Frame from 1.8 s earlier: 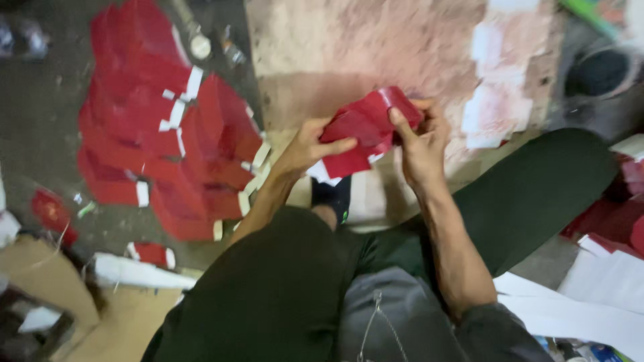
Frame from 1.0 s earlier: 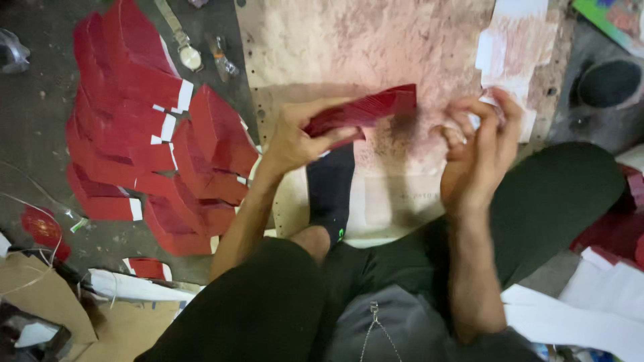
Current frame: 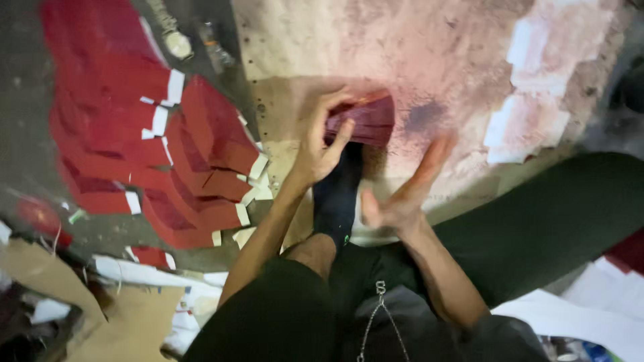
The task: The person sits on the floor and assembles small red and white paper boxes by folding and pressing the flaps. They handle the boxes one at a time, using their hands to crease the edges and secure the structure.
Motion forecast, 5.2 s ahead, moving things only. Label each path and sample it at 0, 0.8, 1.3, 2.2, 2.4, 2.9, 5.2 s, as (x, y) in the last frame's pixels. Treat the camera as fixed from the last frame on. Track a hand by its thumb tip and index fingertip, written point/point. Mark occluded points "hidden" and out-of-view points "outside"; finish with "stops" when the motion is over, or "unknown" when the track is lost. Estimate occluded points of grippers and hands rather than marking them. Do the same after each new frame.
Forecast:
stack of red paper box blanks: (362, 119) (375, 149) (345, 108) (357, 104) (354, 110) (356, 107) hidden
left hand: (353, 122)/(346, 93) (379, 178)/(361, 142) (326, 120)/(327, 95) (350, 109)/(343, 88) (354, 107)/(343, 85) (348, 102)/(342, 91) outside
right hand: (367, 168)/(443, 116) (436, 107)/(391, 148) (305, 190)/(311, 110) (357, 133)/(392, 81) (367, 137)/(377, 107) (366, 138)/(385, 109) unknown

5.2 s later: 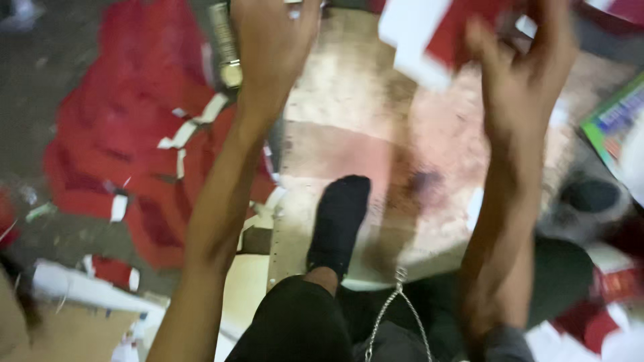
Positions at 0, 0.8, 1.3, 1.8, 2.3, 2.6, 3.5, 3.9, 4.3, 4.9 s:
stack of red and white box blanks: hidden (415, 187) (409, 186) (413, 201) (400, 194) (421, 199) (450, 195) (446, 197) (440, 189) (444, 188)
left hand: (328, 44)/(319, 28) (405, 187)/(418, 164) (410, 181)/(413, 163) (410, 202)/(412, 192) (415, 203)/(408, 184) (413, 209)/(406, 196) (432, 204)/(435, 188) (429, 204)/(435, 183) (410, 219)/(435, 207) (405, 221)/(430, 214)

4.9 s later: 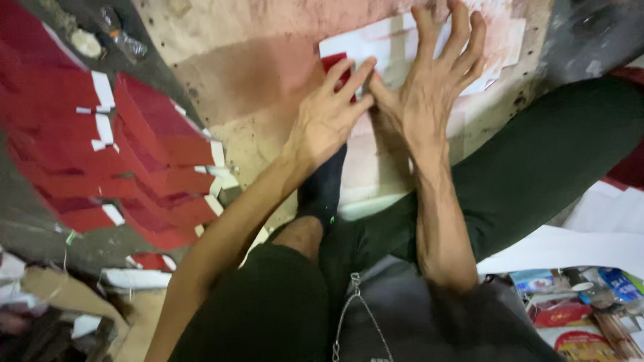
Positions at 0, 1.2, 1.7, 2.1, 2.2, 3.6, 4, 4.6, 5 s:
round black pressing weight: outside outside outside outside outside (453, 68) (503, 36) (471, 66) (451, 86)
left hand: (351, 122)/(374, 100) (369, 110)/(389, 75) (380, 100)/(382, 72) (371, 100)/(370, 62) (372, 100)/(363, 49) (370, 106)/(399, 76) (361, 118)/(386, 90) (370, 113)/(374, 51) (366, 106)/(356, 36)
right hand: (390, 84)/(432, 33) outside unknown

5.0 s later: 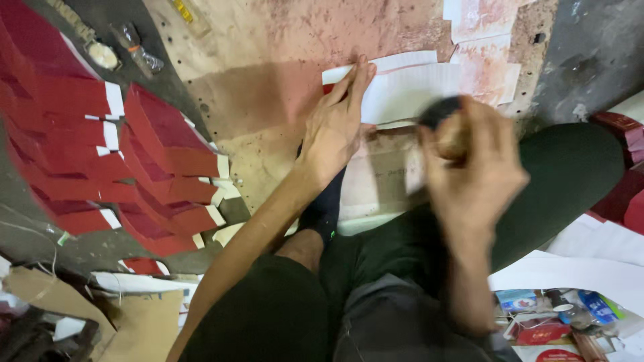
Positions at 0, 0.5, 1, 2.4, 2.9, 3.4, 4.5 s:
stack of red and white box blanks: (390, 90) (390, 90) (390, 90) (390, 90) (410, 100) (402, 85) (447, 108)
small bundle of red and white box blanks: hidden hidden hidden hidden hidden (252, 14) (236, 33)
round black pressing weight: (448, 126) (397, 127) (437, 84) (404, 131) (598, 49) stops
left hand: (366, 130)/(360, 65) (361, 130)/(360, 60) (356, 130)/(385, 99) (362, 124)/(365, 74) (361, 112)/(380, 83) (264, 28)/outside (376, 113)/(382, 82)
right hand: (419, 122)/(453, 92) (386, 118)/(414, 89) (419, 108)/(447, 82) (396, 114)/(430, 90) (527, 73)/(621, 28) (373, 129)/(441, 61) (446, 136)/(474, 108)

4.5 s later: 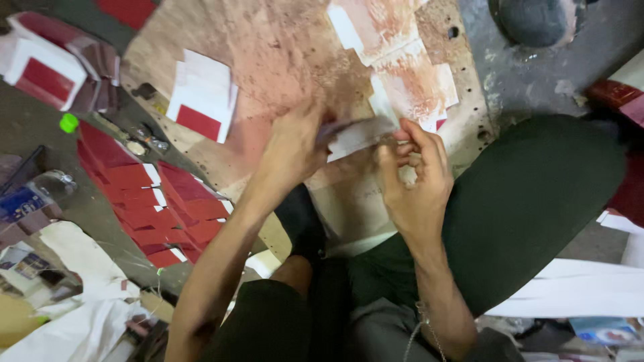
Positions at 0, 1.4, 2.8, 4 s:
stack of red and white box blanks: (357, 136) (207, 204) (250, 187) (269, 195)
left hand: (326, 143)/(320, 116) (254, 203)/(249, 171) (274, 185)/(264, 168) (295, 194)/(288, 183)
right hand: (381, 156)/(403, 121) (338, 255)/(337, 253) (316, 188)/(315, 174) (333, 187)/(334, 172)

